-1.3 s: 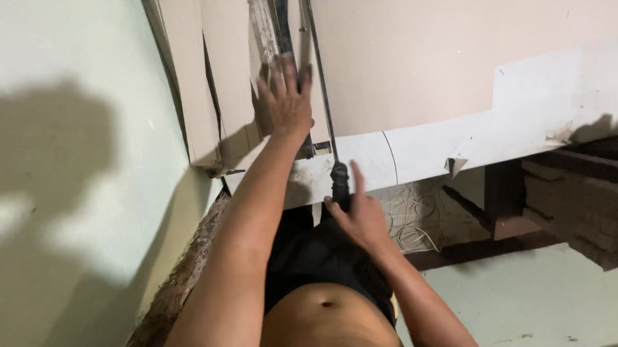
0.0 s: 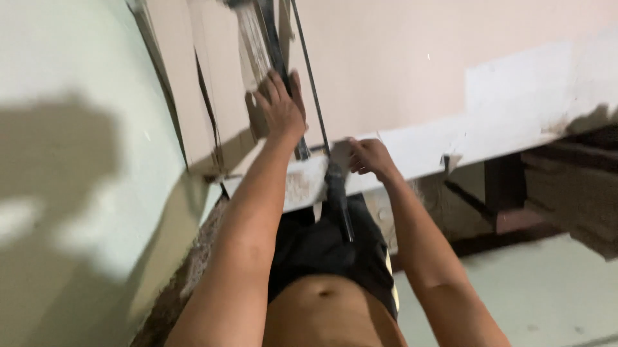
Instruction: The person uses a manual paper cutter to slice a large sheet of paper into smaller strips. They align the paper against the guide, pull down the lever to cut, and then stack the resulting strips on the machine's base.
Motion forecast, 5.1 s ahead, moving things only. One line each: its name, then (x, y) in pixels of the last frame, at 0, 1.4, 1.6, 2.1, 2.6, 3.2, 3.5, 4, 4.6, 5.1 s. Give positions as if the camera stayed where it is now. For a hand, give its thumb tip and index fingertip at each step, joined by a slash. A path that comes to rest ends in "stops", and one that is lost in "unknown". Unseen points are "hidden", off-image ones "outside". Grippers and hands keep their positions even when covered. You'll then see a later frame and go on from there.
black paper cutter lever: (323, 130) (323, 130) (323, 130) (323, 130) (322, 132) (322, 127) (322, 127) (322, 127) (321, 117) (322, 123)
beige paper sheet: (377, 63) (382, 50) (391, 51) (374, 55) (367, 51) (372, 50) (377, 55) (359, 55) (358, 55) (367, 54)
beige paper strip: hidden (295, 84) (236, 93) (224, 84) hidden hidden hidden hidden hidden hidden
beige paper strip: hidden hidden hidden hidden hidden (294, 73) (231, 88) (223, 87) hidden hidden
left hand: (304, 130)/(291, 74) (312, 147)/(306, 153) (259, 164)/(260, 168) (307, 123)/(300, 82) (301, 121)/(292, 68) (317, 120)/(315, 127) (257, 147)/(258, 155) (305, 116)/(295, 76) (303, 120)/(291, 68) (304, 113)/(304, 112)
right hand: (352, 135)/(349, 148) (375, 130)/(385, 135) (391, 123)/(391, 133) (361, 128)/(358, 133) (324, 198)/(349, 152) (354, 183)/(357, 158) (382, 121)/(384, 127) (355, 131)/(355, 132) (325, 188)/(339, 159) (348, 165)/(350, 160)

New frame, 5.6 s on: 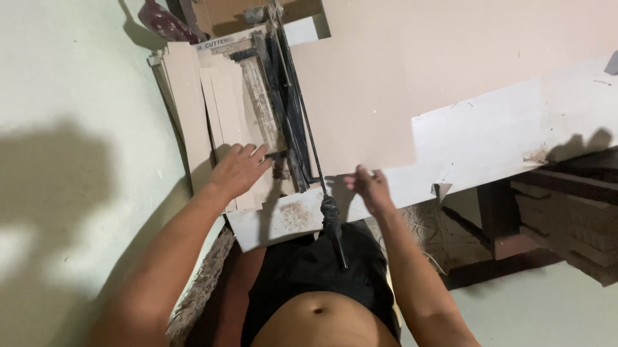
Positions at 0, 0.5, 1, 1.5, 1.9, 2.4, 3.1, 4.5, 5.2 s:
black paper cutter lever: (316, 159) (316, 159) (315, 142) (318, 156) (318, 156) (318, 156) (316, 158) (319, 156) (321, 160)
beige paper sheet: (352, 104) (338, 98) (341, 97) (347, 96) (339, 114) (331, 97) (336, 96) (326, 98) (331, 100)
beige paper strip: hidden hidden hidden (292, 117) (237, 129) (233, 123) hidden hidden hidden
beige paper strip: hidden hidden hidden hidden hidden hidden (293, 104) (238, 123) hidden
left hand: (252, 170)/(266, 163) (305, 154)/(290, 109) (301, 156)/(290, 108) (310, 172)/(311, 164) (263, 167)/(265, 167) (303, 155)/(292, 110) (315, 133)/(305, 122) (301, 151)/(291, 105) (307, 172)/(301, 177)
right hand: (359, 164)/(363, 168) (344, 162)/(342, 171) (322, 209)/(332, 187) (349, 177)/(350, 183) (364, 168)/(368, 177) (345, 163)/(344, 177) (329, 223)/(341, 196) (313, 234)/(337, 189) (359, 169)/(374, 158)

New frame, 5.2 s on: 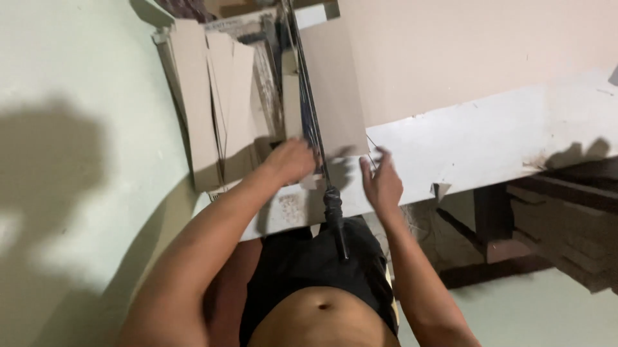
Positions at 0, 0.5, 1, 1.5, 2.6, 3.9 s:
beige paper sheet: (334, 90) (343, 130) (320, 103) (323, 97) (325, 105) (308, 97)
beige paper strip: (293, 106) (244, 118) (237, 113) hidden hidden hidden
left hand: (305, 162)/(299, 167) (245, 134)/(256, 124) (295, 139)/(296, 105) (303, 147)/(293, 100) (249, 169)/(254, 167) (305, 145)/(292, 106)
right hand: (358, 160)/(373, 151) (372, 176)/(373, 162) (355, 152)/(353, 136) (329, 201)/(350, 165) (340, 155)/(353, 147) (333, 154)/(334, 135)

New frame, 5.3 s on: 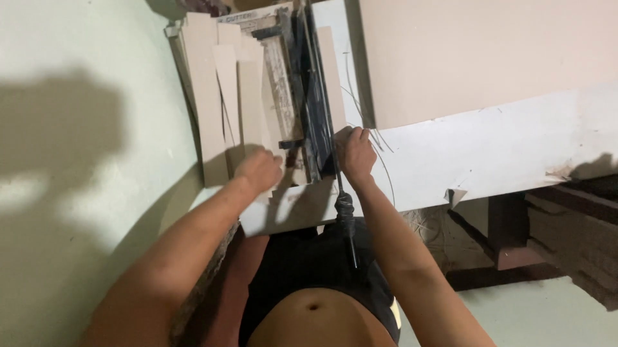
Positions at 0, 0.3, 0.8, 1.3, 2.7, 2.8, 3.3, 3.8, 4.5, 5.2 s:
black paper cutter lever: (334, 154) (334, 154) (334, 154) (334, 154) (333, 157) (335, 154) (334, 136) stops
beige paper sheet: (333, 96) (335, 101) (316, 99) (318, 94) (275, 130) (262, 126) (225, 150) (230, 145) (227, 99) hidden
left hand: (264, 175)/(260, 177) (256, 164)/(266, 158) (297, 152)/(308, 139) (318, 149)/(308, 102) (305, 183)/(301, 187) (283, 183)/(279, 184) (267, 177)/(269, 162) (286, 236)/(271, 222) (218, 126)/(185, 118) (216, 124)/(191, 116)
right hand: (339, 148)/(355, 137) (346, 146)/(353, 131) (327, 147)/(329, 134) (338, 148)/(330, 143) (334, 252)/(345, 207) (336, 253)/(345, 208) (364, 259)/(378, 217) (377, 200)/(377, 170) (232, 113)/(261, 112) (216, 112)/(251, 111)

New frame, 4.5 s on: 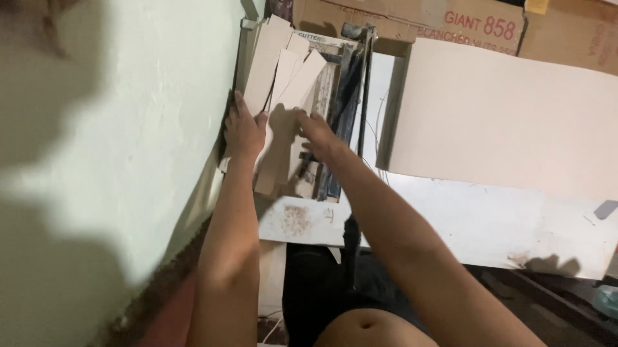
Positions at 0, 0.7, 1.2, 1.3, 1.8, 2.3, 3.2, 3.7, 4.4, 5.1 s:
stack of beige paper strips: (273, 104) (273, 104) (287, 114) (286, 114) (276, 108) (276, 110) (280, 114) (278, 112) (262, 97) (274, 150)
left hand: (265, 114)/(237, 96) (260, 112)/(239, 97) (263, 112)/(239, 97) (262, 117)/(239, 98) (258, 125)/(240, 99) (256, 128)/(240, 101) (258, 125)/(240, 100) (264, 118)/(241, 96) (243, 70)/(243, 95) (277, 163)/(253, 163)
right hand: (294, 106)/(308, 116) (271, 101)/(293, 114) (290, 116)/(309, 115) (292, 120)/(311, 117) (266, 112)/(292, 115) (274, 103)/(296, 118) (273, 130)/(306, 107) (277, 134)/(305, 109) (253, 99)/(276, 88) (273, 158)/(288, 156)

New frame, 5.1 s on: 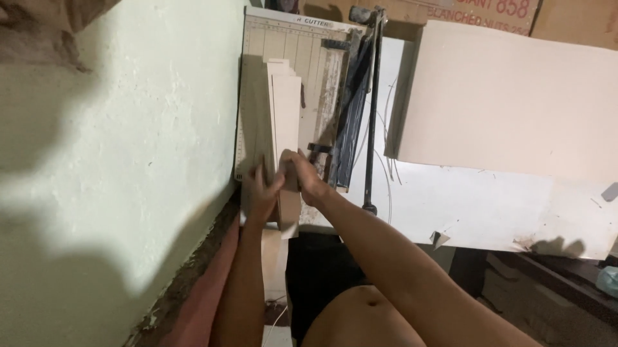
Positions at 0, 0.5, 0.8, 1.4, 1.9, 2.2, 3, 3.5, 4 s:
stack of beige paper strips: (281, 143) (278, 147) (276, 135) (278, 109) (280, 103) (278, 105) (284, 111) (285, 111) (303, 98)
left hand: (286, 159)/(260, 158) (310, 185)/(262, 162) (308, 170)/(257, 150) (302, 143)/(258, 125) (298, 148)/(267, 130) (290, 153)/(255, 126) (302, 150)/(263, 133) (309, 135)/(257, 110) (310, 137)/(259, 94)
right hand: (282, 153)/(295, 149) (291, 137)/(302, 154) (302, 122)/(301, 143) (295, 112)/(305, 85) (265, 130)/(257, 93) (267, 128)/(256, 88) (263, 131)/(251, 97) (267, 117)/(255, 92) (303, 119)/(309, 75)

